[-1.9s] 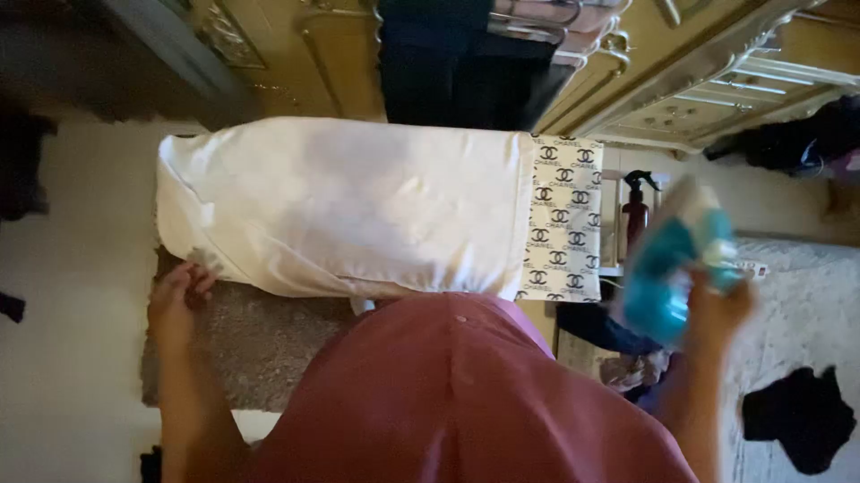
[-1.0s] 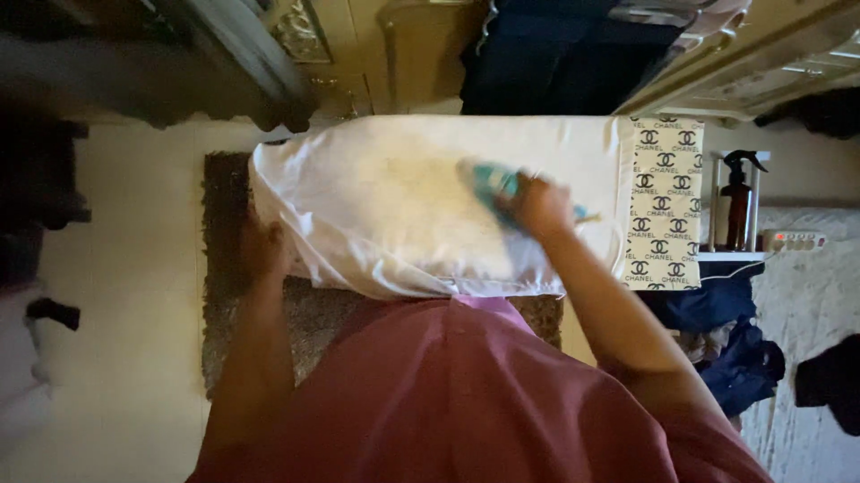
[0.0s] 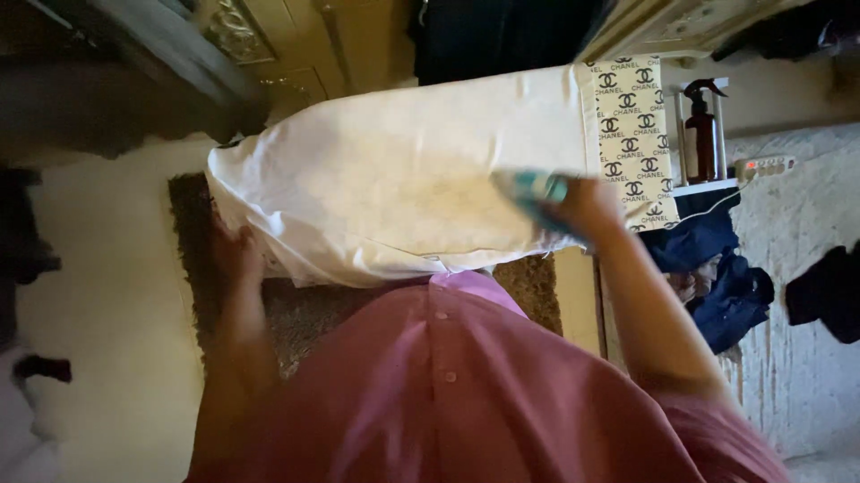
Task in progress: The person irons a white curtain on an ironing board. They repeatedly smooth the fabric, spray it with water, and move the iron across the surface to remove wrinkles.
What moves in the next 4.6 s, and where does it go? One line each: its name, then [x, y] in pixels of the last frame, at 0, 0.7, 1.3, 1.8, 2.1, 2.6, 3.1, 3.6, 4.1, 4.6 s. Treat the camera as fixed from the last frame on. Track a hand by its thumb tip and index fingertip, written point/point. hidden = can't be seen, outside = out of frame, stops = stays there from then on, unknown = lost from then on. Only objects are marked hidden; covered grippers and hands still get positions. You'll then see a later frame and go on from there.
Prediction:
teal and white steam iron: [548, 201] [466, 218] [534, 162] [553, 103] [581, 200] [585, 96] [642, 245] [598, 135] [403, 234] [323, 193]
white buttoned fabric: [403, 181] [409, 180] [403, 182] [403, 187] [406, 179] [400, 193] [408, 186] [399, 193] [422, 172] [428, 161]
left hand: [244, 225]/[219, 204] [247, 235]/[227, 214] [249, 223]/[224, 204] [234, 228]/[204, 202] [240, 231]/[210, 205] [232, 237]/[204, 218] [247, 232]/[219, 234] [231, 231]/[227, 234] [243, 243]/[248, 243] [252, 243]/[251, 238]
right hand: [534, 207]/[557, 186] [450, 235]/[456, 210] [519, 175]/[552, 159] [546, 100]/[563, 72] [582, 223]/[562, 202] [574, 96]/[591, 66] [638, 247]/[647, 218] [584, 133]/[613, 90] [393, 254]/[392, 228] [300, 207]/[308, 183]

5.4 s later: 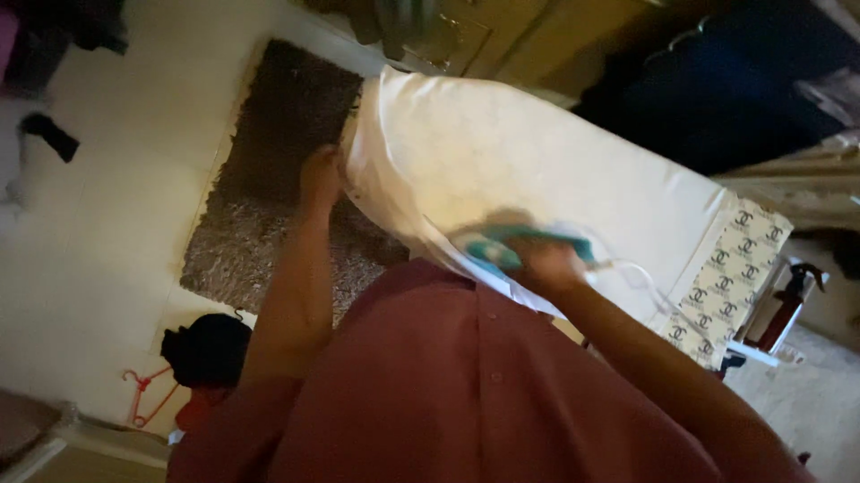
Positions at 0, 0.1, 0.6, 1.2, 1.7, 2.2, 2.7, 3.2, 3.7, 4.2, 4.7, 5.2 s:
teal and white steam iron: [524, 251] [496, 234] [598, 291] [572, 198] [600, 299] [610, 292] [444, 204] [449, 186] [425, 171] [435, 160] [462, 111] [495, 137]
white buttoned fabric: [527, 190] [524, 188] [519, 191] [509, 195] [506, 194] [510, 187] [518, 191] [530, 185] [528, 182] [535, 186] [504, 191] [511, 196]
left hand: [342, 148]/[343, 156] [342, 151]/[340, 157] [332, 146]/[332, 152] [322, 141]/[324, 149] [318, 145]/[316, 138] [311, 149]/[308, 147] [326, 145]/[328, 158] [332, 154]/[336, 159] [339, 150]/[338, 153] [337, 155]/[339, 155] [335, 149]/[334, 149] [324, 155]/[330, 151]
right hand: [505, 271]/[504, 241] [478, 253]/[479, 225] [579, 308]/[582, 280] [558, 192]/[582, 187] [582, 313]/[593, 290] [595, 300]/[622, 281] [429, 212]/[427, 181] [439, 197]/[444, 170] [407, 180]/[419, 159] [422, 164]/[435, 141] [451, 93]/[464, 70] [481, 137]/[505, 118]

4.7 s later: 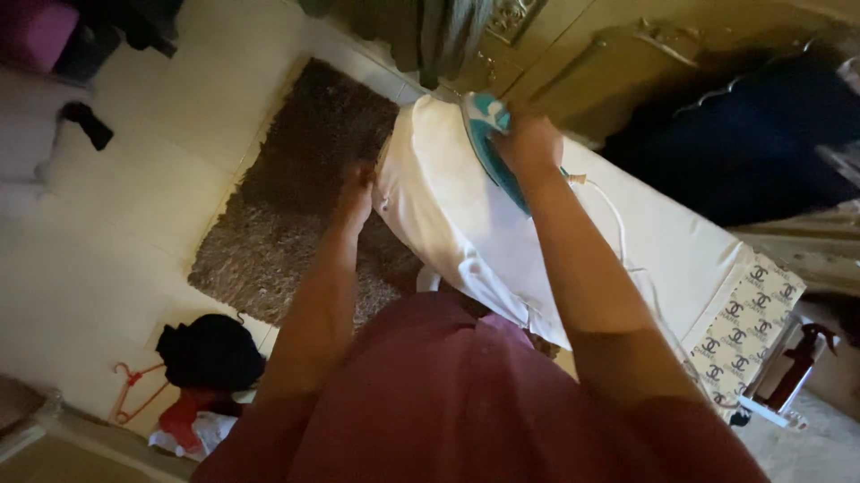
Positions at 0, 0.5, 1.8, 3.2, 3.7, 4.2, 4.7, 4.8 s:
teal and white steam iron: [504, 150] [531, 178] [598, 216] [712, 302] [578, 312] [511, 253] [453, 194] [454, 189]
white buttoned fabric: [531, 228] [539, 234] [518, 227] [530, 220] [535, 234] [556, 217] stops
left hand: [374, 172]/[372, 172] [365, 177]/[370, 173] [349, 171]/[347, 165] [364, 178]/[366, 170] [368, 208]/[359, 193] [392, 196]/[389, 202] [399, 240]/[393, 216] [391, 222]/[390, 210]
right hand: [496, 134]/[511, 114] [518, 177]/[542, 161] [596, 209]/[606, 211] [724, 287]/[734, 301] [562, 330]/[569, 303] [492, 260]/[501, 238] [433, 203]/[446, 183] [435, 200]/[446, 179]

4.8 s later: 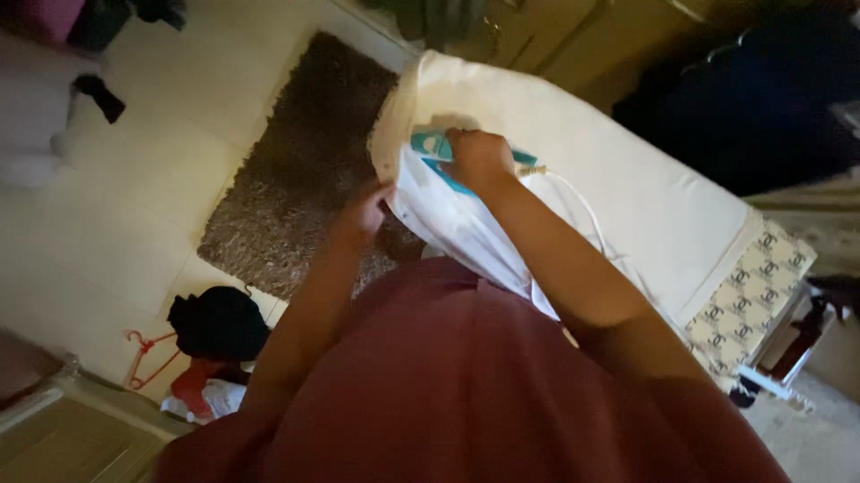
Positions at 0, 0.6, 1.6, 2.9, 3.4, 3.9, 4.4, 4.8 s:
teal and white steam iron: [461, 156] [648, 298] [530, 184] [581, 236] [735, 272] [687, 422] outside [826, 323]
white buttoned fabric: [562, 181] [549, 198] [565, 201] [544, 191] [532, 198] [547, 196] [556, 193] [529, 192]
left hand: [398, 189]/[398, 177] [387, 164]/[397, 161] [390, 149]/[394, 140] [420, 185]/[443, 162] [433, 176]/[433, 166] [447, 154]/[443, 158] [442, 194]/[451, 183] [449, 244]/[441, 234]
right hand: [442, 167]/[454, 146] [628, 310]/[639, 290] [506, 190]/[518, 175] [541, 236]/[546, 216] [718, 260]/[745, 265] [672, 406]/[688, 420] outside [751, 307]/[761, 313]

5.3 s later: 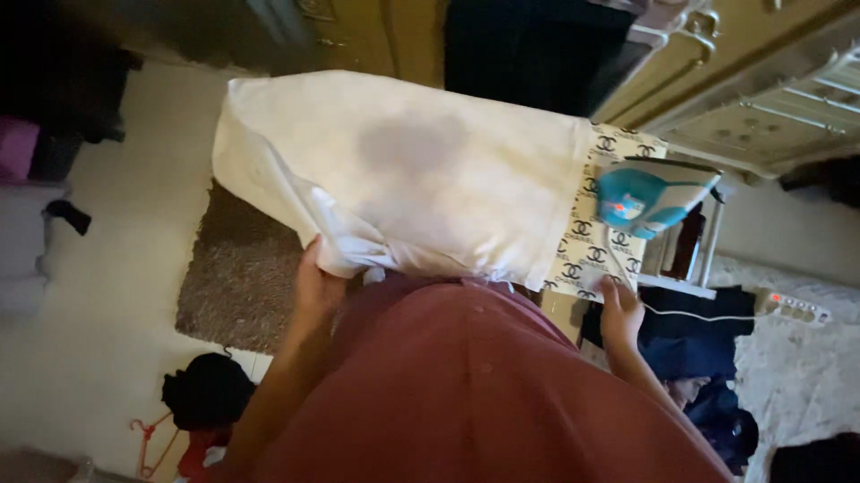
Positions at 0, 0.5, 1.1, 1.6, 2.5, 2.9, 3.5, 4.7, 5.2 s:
white buttoned fabric: [403, 177] [374, 172] [370, 154] [383, 155] [390, 157] [391, 159] [389, 156] [387, 158] [325, 125]
left hand: [326, 231]/[340, 223] [342, 219]/[342, 209] [270, 141]/[283, 148] [197, 109]/[205, 105] [213, 211]/[203, 198] [246, 227]/[254, 208] [247, 204]/[234, 201] [268, 228]/[261, 228] [120, 116]/[150, 130]
right hand: [603, 271]/[601, 280] [329, 254]/[341, 229] [334, 243]/[327, 233] [525, 291]/[511, 293] [522, 224]/[525, 216] [518, 232]/[525, 224] [525, 215]/[526, 216] [550, 239]/[550, 245] [618, 185]/[603, 167]

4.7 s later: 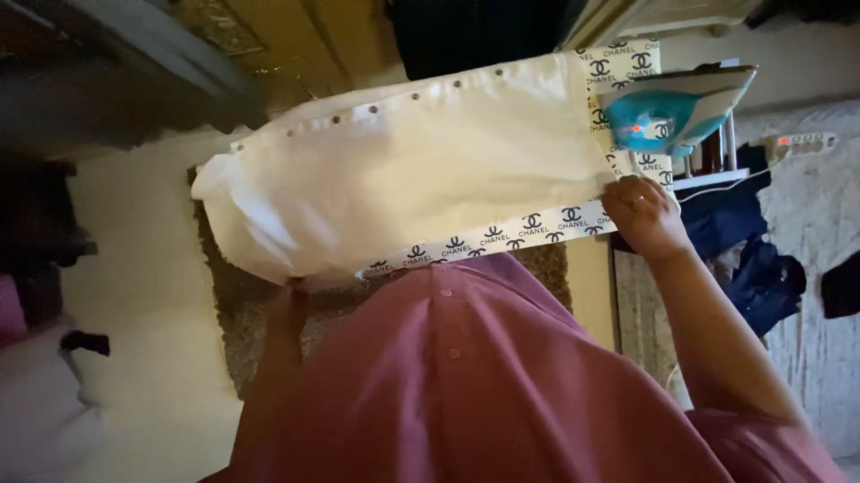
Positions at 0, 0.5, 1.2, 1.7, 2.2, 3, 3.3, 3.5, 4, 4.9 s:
white buttoned fabric: [403, 172] [346, 171] [247, 41] [400, 173] [399, 179] [402, 181] [387, 185] [389, 183] [392, 180] [401, 180]
left hand: [310, 284]/[301, 286] [132, 245]/[164, 244] outside [290, 300]/[276, 308] [271, 290]/[267, 291] [243, 270]/[236, 267] [231, 240]/[230, 246] [207, 184]/[215, 200] [196, 176]/[204, 187] [220, 263]/[224, 265]
right hand: [606, 191]/[606, 196] [666, 115]/[641, 101] outside [596, 214]/[591, 206] [614, 216]/[609, 214] [599, 224]/[607, 221] [536, 159]/[540, 161] [539, 79]/[545, 77] [570, 47]/[580, 45] [598, 196]/[607, 201]

